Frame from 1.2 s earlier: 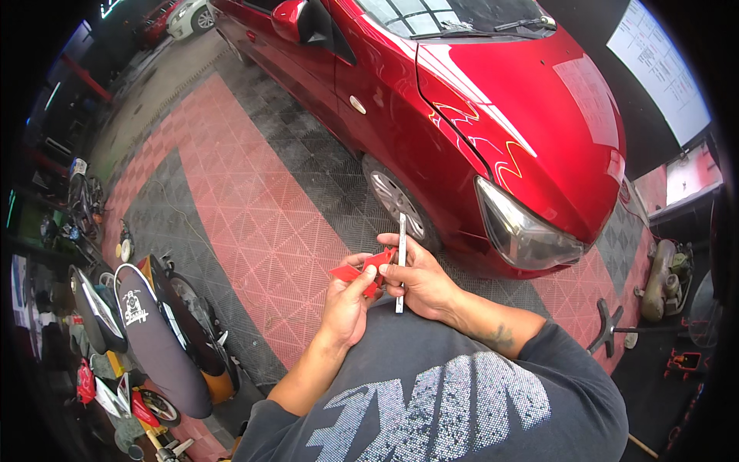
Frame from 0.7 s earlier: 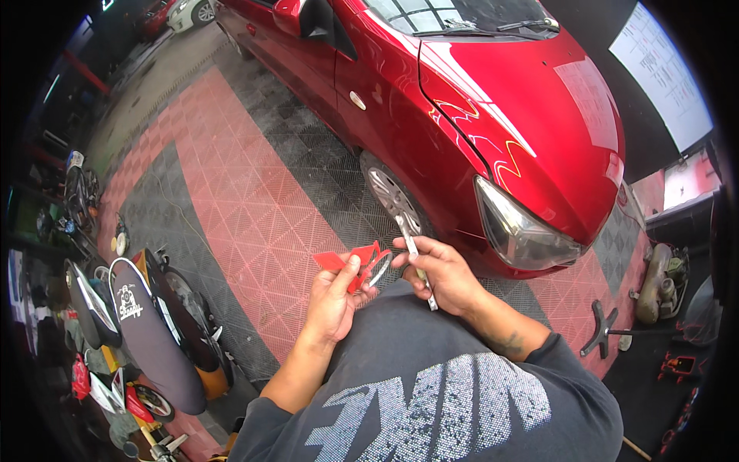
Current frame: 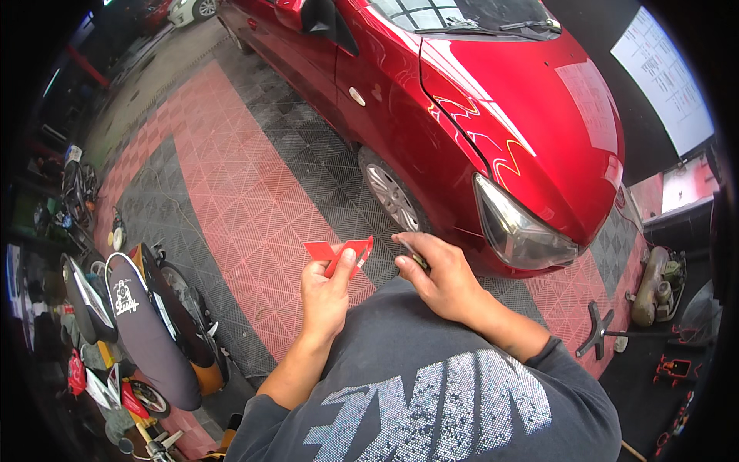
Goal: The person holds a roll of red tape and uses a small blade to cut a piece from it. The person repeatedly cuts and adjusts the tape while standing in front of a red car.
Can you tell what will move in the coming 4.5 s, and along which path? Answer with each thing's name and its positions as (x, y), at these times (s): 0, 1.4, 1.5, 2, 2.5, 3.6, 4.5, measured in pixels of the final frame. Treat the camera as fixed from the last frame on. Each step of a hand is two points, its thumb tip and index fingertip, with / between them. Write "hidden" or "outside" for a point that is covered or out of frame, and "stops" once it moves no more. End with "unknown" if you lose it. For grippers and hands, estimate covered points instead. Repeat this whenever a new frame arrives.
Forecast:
roll of red tape: (356, 256) (363, 256) (363, 259) (347, 253) (346, 251) (339, 248) (372, 251)
slim metal utility knife: (415, 256) (406, 229) (403, 231) (395, 249) (393, 253) (385, 234) (410, 232)
red three-diamond emblem: (334, 253) (347, 256) (347, 256) (324, 253) (322, 256) (312, 244) (342, 232)
left hand: (350, 250)/(355, 246) (364, 255)/(367, 250) (364, 255)/(367, 249) (351, 246)/(348, 238) (350, 246)/(351, 240) (330, 237)/(338, 236) (333, 230)/(361, 239)
right hand: (402, 256)/(399, 235) (387, 243)/(389, 237) (384, 248)/(387, 234) (412, 261)/(402, 242) (407, 263)/(396, 245) (396, 240)/(391, 226) (401, 243)/(400, 231)

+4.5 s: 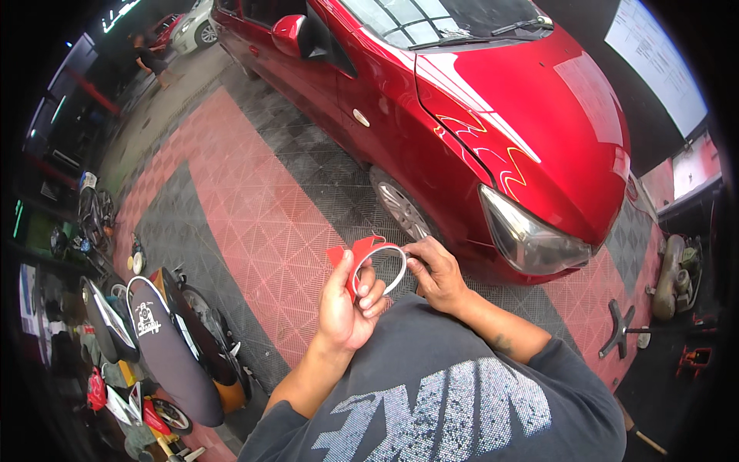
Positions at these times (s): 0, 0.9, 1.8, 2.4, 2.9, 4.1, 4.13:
roll of red tape: (379, 270) (393, 278) (394, 279) (396, 292) (390, 289) (342, 281) (342, 281)
slim metal utility knife: (416, 249) (410, 250) (445, 228) (440, 247) (431, 236) (400, 241) (391, 253)
red three-diamond emblem: (350, 254) (363, 261) (362, 271) (368, 282) (364, 278) (322, 268) (322, 269)
left hand: (342, 252)/(367, 260) (363, 258)/(384, 269) (363, 268)/(377, 271) (376, 281)/(390, 281) (372, 277)/(385, 275) (318, 271)/(336, 275) (322, 274)/(337, 275)
right hand: (407, 261)/(406, 249) (409, 255)/(406, 237) (440, 244)/(431, 247) (419, 262)/(416, 250) (404, 260)/(401, 257) (385, 250)/(383, 260) (376, 258)/(376, 268)

